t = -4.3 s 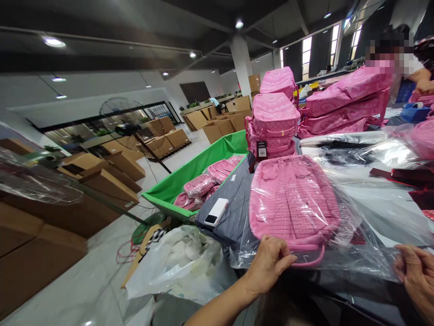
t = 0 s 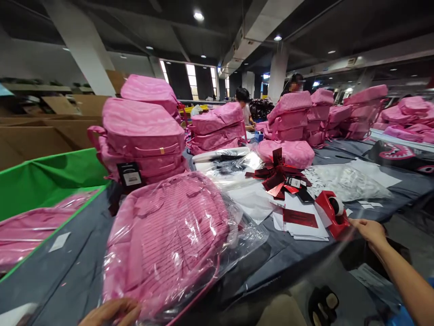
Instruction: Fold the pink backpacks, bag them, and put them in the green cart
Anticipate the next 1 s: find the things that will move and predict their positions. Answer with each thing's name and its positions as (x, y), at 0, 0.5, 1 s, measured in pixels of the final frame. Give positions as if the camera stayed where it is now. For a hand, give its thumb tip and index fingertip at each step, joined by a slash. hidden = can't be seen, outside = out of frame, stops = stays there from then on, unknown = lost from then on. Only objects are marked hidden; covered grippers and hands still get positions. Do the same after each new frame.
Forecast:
pink backpack in clear plastic bag: hidden (167, 242) (177, 230)
strip of clear tape: (344, 230) (325, 244) (132, 300)
right hand: (348, 215)/(352, 226) (321, 237)/(331, 249) (139, 307)/(154, 292)

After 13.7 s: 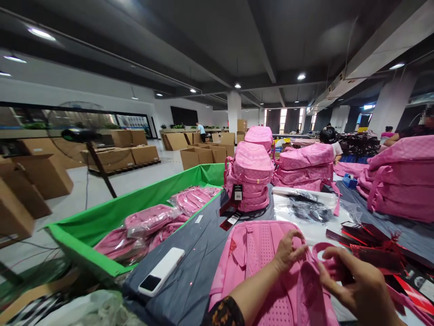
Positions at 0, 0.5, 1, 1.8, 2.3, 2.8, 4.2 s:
pink backpack: (271, 273) (273, 286) (272, 275) (270, 285) (281, 313) (278, 293) (273, 274)
left hand: (309, 248)/(308, 242) (310, 251)/(308, 255) unknown
right hand: (319, 262)/(323, 264) (320, 236)/(325, 233) (276, 237)/(276, 226) (280, 244)/(277, 237) (280, 246)/(277, 244) (279, 236)/(277, 234) (253, 262)/(245, 259)

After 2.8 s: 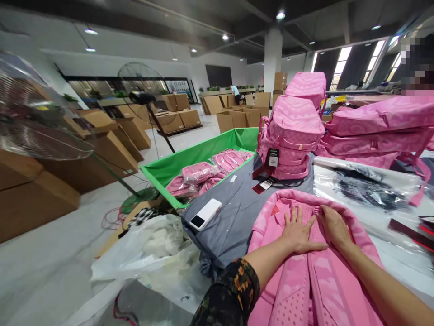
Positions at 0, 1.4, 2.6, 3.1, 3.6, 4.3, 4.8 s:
pink backpack: (311, 264) (309, 249) (312, 269) (306, 270) (303, 255) (307, 249) (312, 285)
clear plastic bag with black print: (366, 188) (366, 188) (366, 188) (366, 188) (366, 188) (377, 194) (364, 238)
right hand: (322, 213)/(318, 210) (288, 232)/(279, 226) outside (314, 278)/(300, 266) (336, 227)/(327, 220) (354, 203)/(351, 210) (315, 292)/(310, 271)

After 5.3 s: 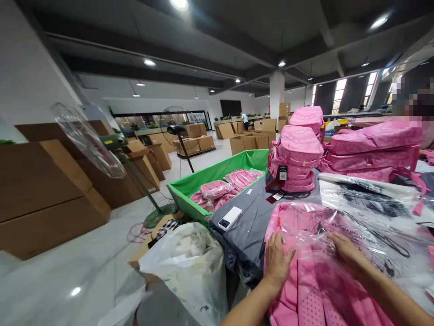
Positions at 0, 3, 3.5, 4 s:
pink backpack: (322, 270) hidden hidden (315, 237)
clear plastic bag with black print: (363, 243) hidden hidden (318, 244)

